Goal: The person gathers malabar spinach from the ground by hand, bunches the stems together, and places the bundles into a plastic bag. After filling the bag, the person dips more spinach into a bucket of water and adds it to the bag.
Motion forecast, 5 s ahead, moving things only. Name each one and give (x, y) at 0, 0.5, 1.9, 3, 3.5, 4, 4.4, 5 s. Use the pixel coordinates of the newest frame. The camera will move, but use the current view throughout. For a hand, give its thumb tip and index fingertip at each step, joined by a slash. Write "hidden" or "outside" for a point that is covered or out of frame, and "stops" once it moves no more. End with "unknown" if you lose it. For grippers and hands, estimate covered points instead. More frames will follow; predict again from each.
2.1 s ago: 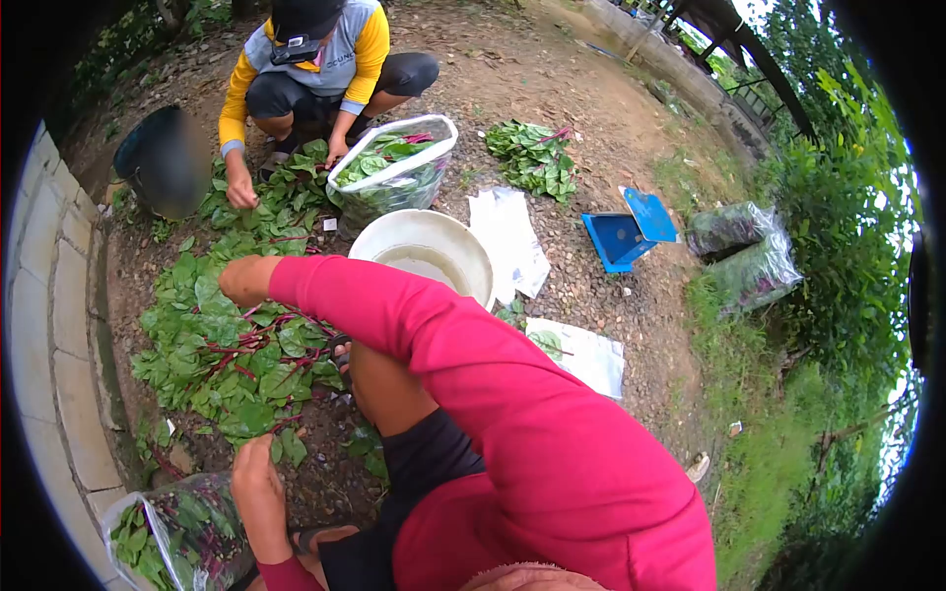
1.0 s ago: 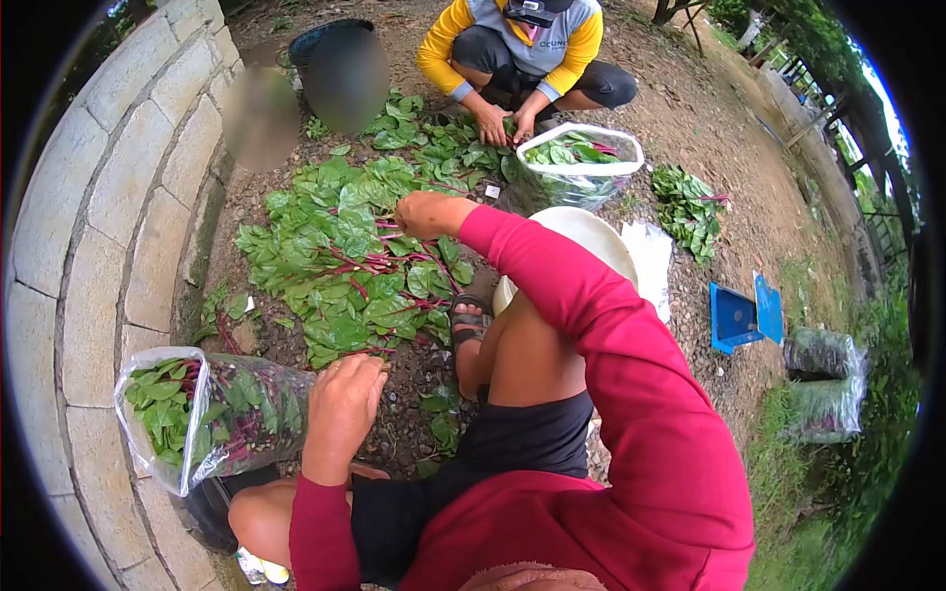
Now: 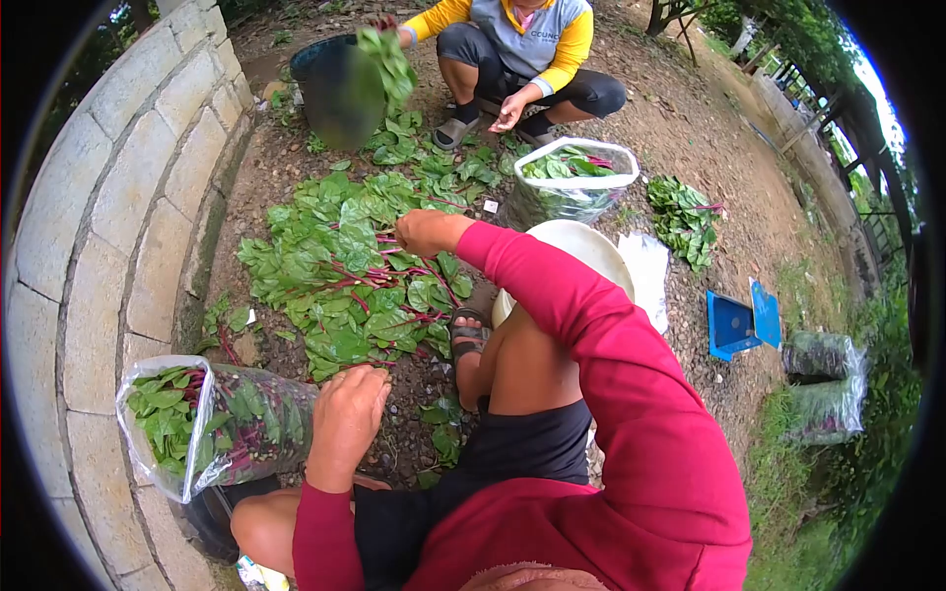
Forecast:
left hand: (385, 392)/(381, 376) (412, 384)/(406, 380) (348, 353)/(351, 352) (353, 350)/(352, 356) (358, 341)/(353, 345) stops
right hand: (403, 244)/(406, 244) (411, 249)/(412, 248) (346, 288)/(349, 285) (380, 277)/(383, 269) (374, 281)/(375, 276) (361, 299)/(366, 303) (377, 342)/(379, 341) (366, 279)/(370, 273)

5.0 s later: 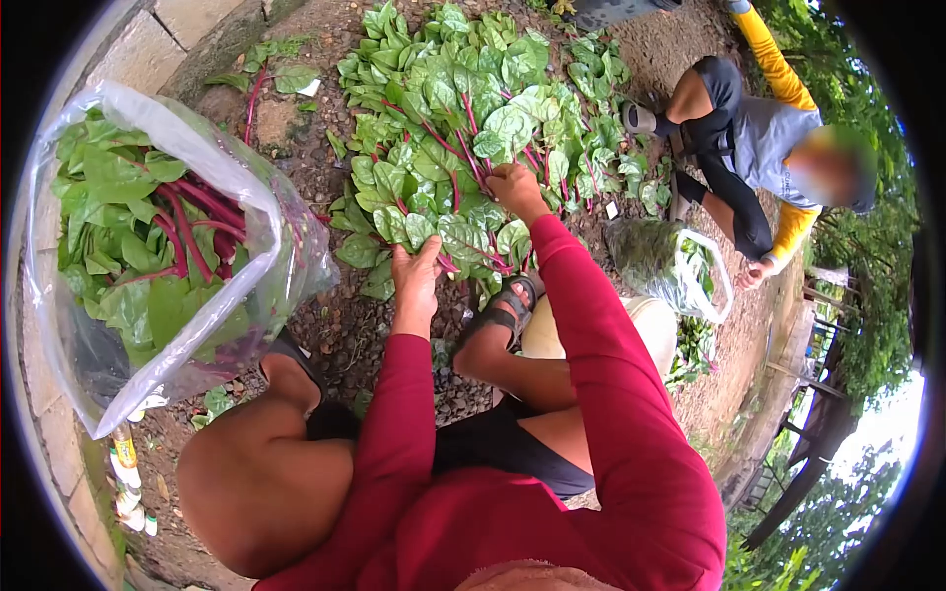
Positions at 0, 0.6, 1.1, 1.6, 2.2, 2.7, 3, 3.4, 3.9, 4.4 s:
bunch of malabar spinach: (405, 216) (412, 228) (391, 223) (387, 223) (392, 222) (391, 223) (397, 217) (399, 227) stops
malabar spinach stem: hidden hidden hidden (471, 152) (478, 170) (500, 123) (478, 137) (416, 208) hidden hidden
left hand: (438, 238)/(421, 231) (449, 241)/(434, 243) (438, 244)/(424, 245) (431, 242)/(415, 246) (440, 245)/(422, 250) (438, 241)/(419, 249) (450, 241)/(430, 248) (447, 246)/(434, 252) (438, 244)/(432, 240) (431, 243)/(417, 229)
right hand: (488, 180)/(493, 174) (487, 246)/(486, 245) (466, 254)/(464, 253) (490, 192)/(489, 184) (538, 212)/(539, 204) (593, 167)/(594, 165) (530, 201)/(526, 197) (470, 260)/(463, 253) (488, 236)/(478, 232) (504, 192)/(501, 180)

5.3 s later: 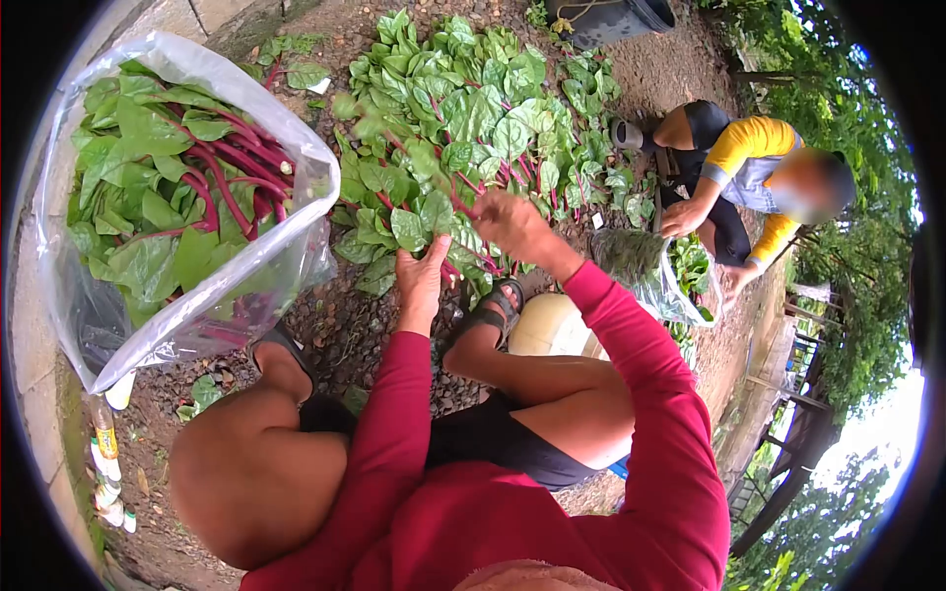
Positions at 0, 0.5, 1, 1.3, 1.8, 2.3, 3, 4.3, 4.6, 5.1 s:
bunch of malabar spinach: (396, 219) (407, 211) (385, 226) (383, 226) (395, 234) stops
malabar spinach stem: hidden hidden (451, 165) (436, 153) (430, 144) (390, 218) hidden hidden hidden hidden
malabar spinach stem: hidden hidden hidden hidden hidden (425, 145) (425, 145) (414, 145) (417, 147) (402, 156)
left hand: (446, 237)/(428, 223) (460, 237)/(442, 216) (414, 247)/(401, 235) (418, 248)/(405, 236) (427, 250)/(414, 242) (426, 248)/(419, 242) stops
right hand: (480, 228)/(481, 217) (477, 269)/(472, 251) (490, 214)/(490, 212) (474, 184)/(475, 180) (476, 190)/(475, 185) (447, 256)/(443, 254) (444, 274)/(440, 273) (451, 168)/(451, 156) (449, 175)/(451, 171) (456, 188)/(459, 187)

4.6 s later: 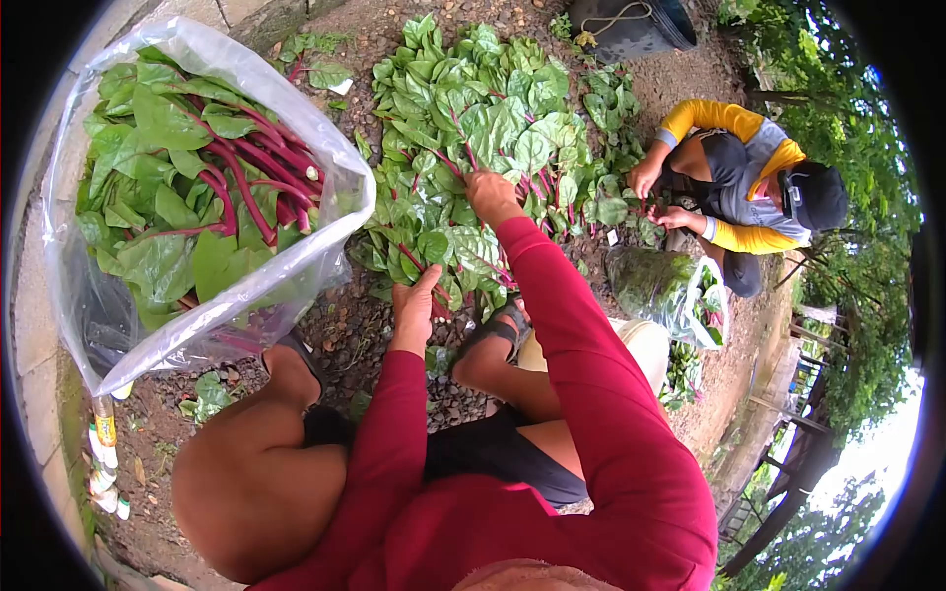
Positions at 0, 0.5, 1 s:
malabar spinach stem: (439, 155) (426, 165) (408, 233)
right hand: (469, 186)/(471, 181) (477, 200)/(480, 199) (460, 285)/(468, 280)

